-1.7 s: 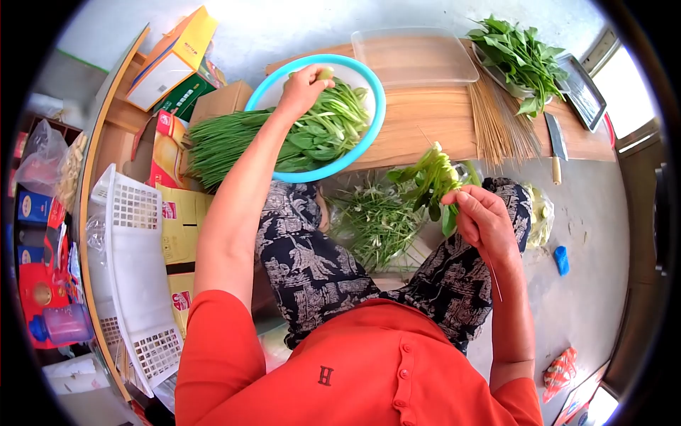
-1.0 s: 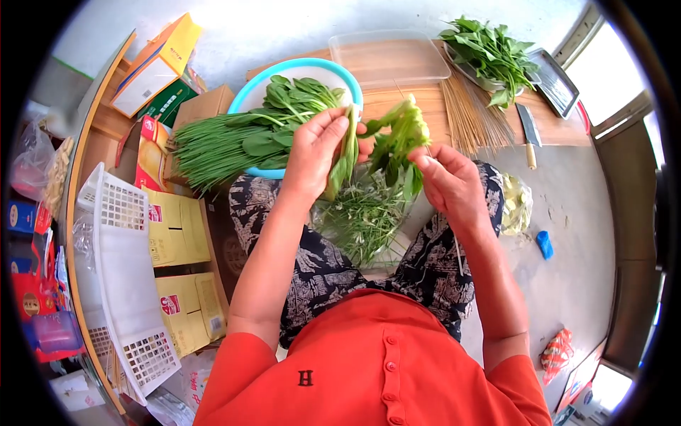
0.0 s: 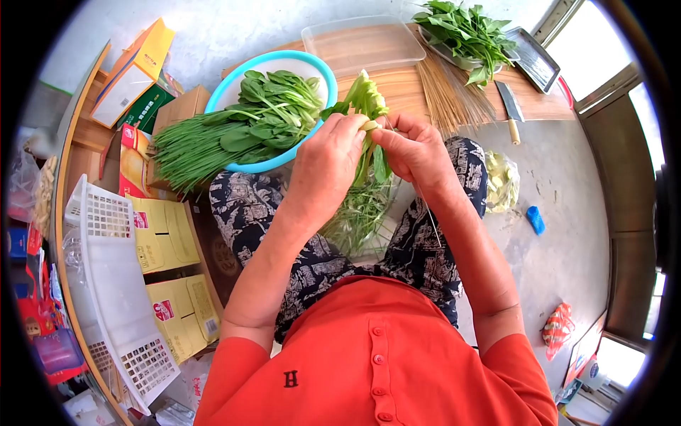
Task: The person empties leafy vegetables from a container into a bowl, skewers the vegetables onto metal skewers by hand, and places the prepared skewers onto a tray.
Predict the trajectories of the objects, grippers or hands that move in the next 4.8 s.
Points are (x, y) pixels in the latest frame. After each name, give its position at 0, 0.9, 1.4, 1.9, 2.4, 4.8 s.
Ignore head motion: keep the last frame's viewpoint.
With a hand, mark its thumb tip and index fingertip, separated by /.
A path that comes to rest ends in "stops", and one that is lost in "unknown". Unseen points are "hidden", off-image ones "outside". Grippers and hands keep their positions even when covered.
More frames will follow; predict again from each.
metal skewer threaded with leafy greens: (365, 100) (376, 125) (361, 146) (358, 148) (353, 153) (344, 146)
small bok choy with thick stem: (371, 144) (316, 137) (310, 134) (307, 138) (306, 128) (289, 124)
left hand: (358, 134)/(362, 121) (320, 117)/(317, 103) (298, 107)/(307, 98) (306, 109)/(308, 102) (307, 115)/(305, 105) (287, 107)/(281, 95)
right hand: (378, 131)/(377, 130) (402, 148)/(382, 151) (391, 173)/(374, 178) (390, 175)/(372, 178) (390, 176)/(374, 180) (384, 179)/(365, 185)

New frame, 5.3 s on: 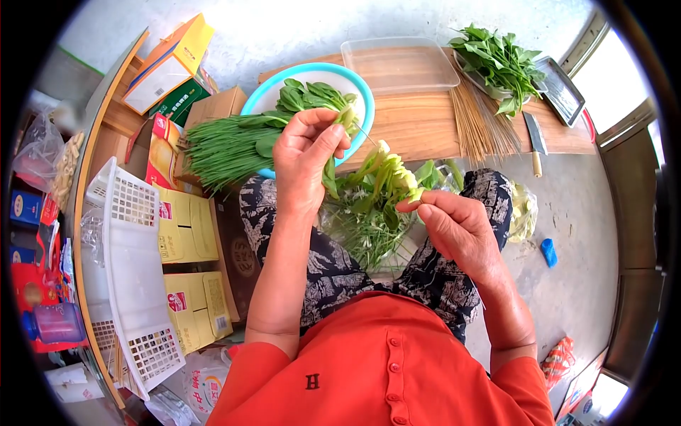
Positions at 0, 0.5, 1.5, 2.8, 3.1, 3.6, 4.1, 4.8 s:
metal skewer threaded with leafy greens: (389, 173) (389, 172) (389, 171) (396, 175) (393, 166) (391, 164) (394, 177) (374, 179)
small bok choy with thick stem: (338, 144) (338, 144) (339, 143) (348, 146) (364, 147) (357, 153) hidden hidden
left hand: (339, 127)/(333, 115) (340, 128)/(334, 115) (341, 127)/(336, 115) (350, 138)/(346, 124) (364, 147)/(361, 125) (387, 162)/(391, 145) (409, 189)/(415, 174) (371, 167)/(381, 157)
right hand: (422, 209)/(404, 210) (422, 209)/(404, 209) (425, 206)/(405, 209) (429, 210)/(408, 214) (430, 202)/(408, 207) (440, 190)/(419, 199) (445, 203)/(428, 213) (424, 200)/(410, 211)

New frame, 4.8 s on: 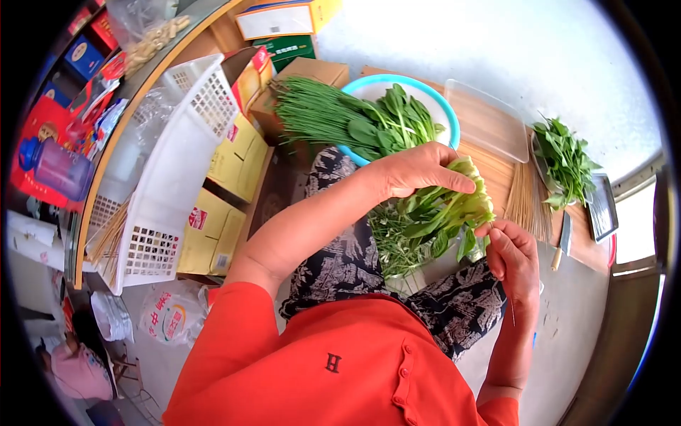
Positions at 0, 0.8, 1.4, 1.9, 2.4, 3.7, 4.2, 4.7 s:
metal skewer threaded with leafy greens: (466, 197) (460, 203) (471, 200) (469, 201) (474, 194) (498, 218) (495, 225) (492, 222)
left hand: (473, 187)/(476, 184) (458, 196)/(463, 184) (472, 187)/(475, 181) (470, 183)/(473, 183) (478, 204)/(484, 194) (402, 105)/(405, 101) (418, 133)/(423, 134) (435, 134)/(439, 139)
right hand: (494, 229)/(479, 234) (491, 230)/(475, 234) (494, 228)/(478, 232) (493, 228)/(476, 232) (497, 223)/(482, 229) (515, 241)/(503, 245) (511, 246)/(500, 250) (508, 243)/(498, 245)

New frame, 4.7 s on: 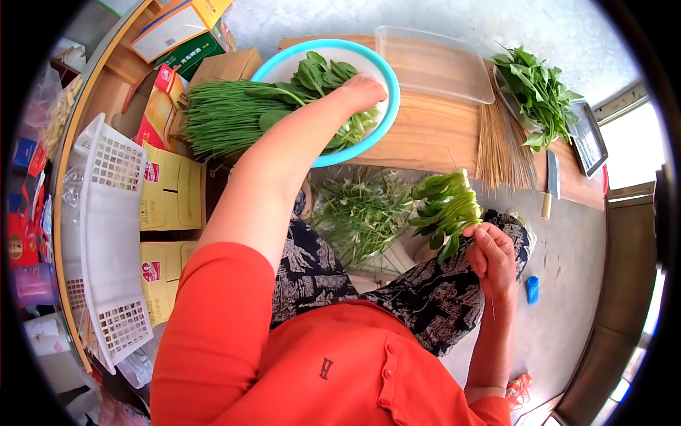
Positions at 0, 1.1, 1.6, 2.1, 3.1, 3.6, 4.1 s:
metal skewer threaded with leafy greens: (455, 204) (442, 205) (434, 208) (415, 214) (409, 214) (405, 211) (408, 217)
small bok choy sprig: hidden (334, 84) (358, 161) (354, 194) (364, 131) (365, 134) (371, 145)
slender bok choy sprig: hidden (319, 69) (345, 153) (347, 174) (316, 139) (320, 143) (322, 148)
left hand: (368, 97)/(376, 101) (315, 35)/(324, 40) (363, 118)/(368, 119) (377, 151)/(379, 142) (360, 130)/(359, 119) (365, 136)/(360, 126) (364, 138)/(361, 126)
right hand: (480, 228)/(466, 233) (467, 232)/(451, 239) (458, 242)/(441, 247) (443, 249)/(425, 255) (436, 257)/(414, 263) stops

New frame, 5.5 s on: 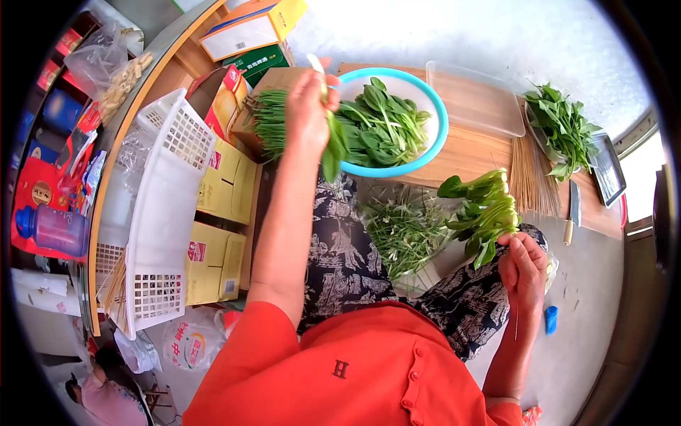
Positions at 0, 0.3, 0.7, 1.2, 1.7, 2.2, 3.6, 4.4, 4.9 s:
metal skewer threaded with leafy greens: (492, 208) (503, 206) (495, 207) (488, 202) (488, 200) (485, 181) hidden (472, 186) (472, 192)
slender bok choy sprig: (330, 119) (277, 93) (343, 130) (411, 152) (434, 121) (426, 144) (435, 144) (419, 176) (372, 160)
left hand: (317, 73)/(325, 63) (254, 45)/(262, 46) (343, 77)/(345, 85) (429, 124)/(430, 123) (439, 123)/(439, 118) (432, 103)/(453, 110) (434, 108)/(458, 118) (436, 144)/(451, 133) (374, 110)/(377, 92)
right hand: (517, 238)/(503, 241) (522, 235)/(507, 238) (513, 235)/(498, 238) (505, 231)/(491, 236) (504, 233)/(489, 238) (503, 221)/(487, 225) unknown

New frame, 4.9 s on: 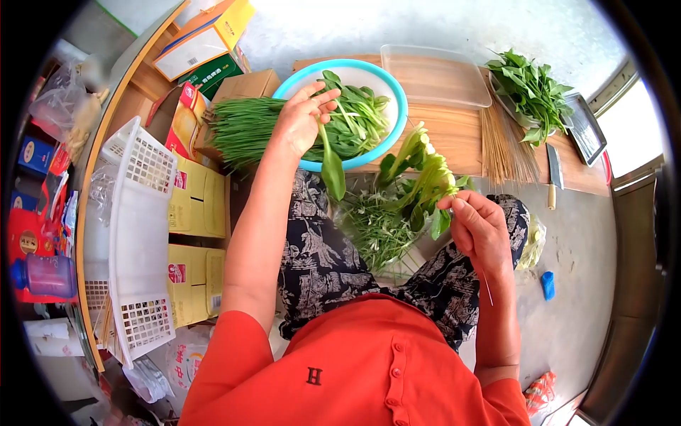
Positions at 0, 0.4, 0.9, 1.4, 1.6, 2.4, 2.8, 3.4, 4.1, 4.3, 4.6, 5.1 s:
metal skewer threaded with leafy greens: (431, 173) (438, 174) (466, 143) (487, 137) (475, 144) (474, 150) (470, 144) (469, 143) (450, 173) (432, 176) (432, 168) hidden
slender bok choy sprig: (328, 154) (319, 144) (402, 158) (464, 177) (463, 180) (462, 184) (455, 179) (454, 175) (378, 100) (394, 107) (398, 110) (401, 112)
left hand: (321, 104)/(324, 85) (330, 95)/(334, 83) (402, 108)/(408, 108) (461, 153)/(466, 145) (445, 157)/(449, 153) (405, 146)/(411, 133) (452, 176)/(445, 164) (455, 170)/(452, 161) (381, 103)/(380, 93) (394, 107)/(391, 97) (399, 112)/(395, 101) (400, 115)/(398, 104)
right hand: (457, 200)/(442, 208) (463, 201)/(449, 210) (460, 182)/(459, 176) (465, 181)/(467, 171) (464, 184)/(464, 178) (466, 187)/(467, 182) (458, 183)/(458, 177) (454, 184)/(457, 176) (466, 217)/(454, 213) (456, 224)/(444, 219) (453, 220)/(438, 214) unknown

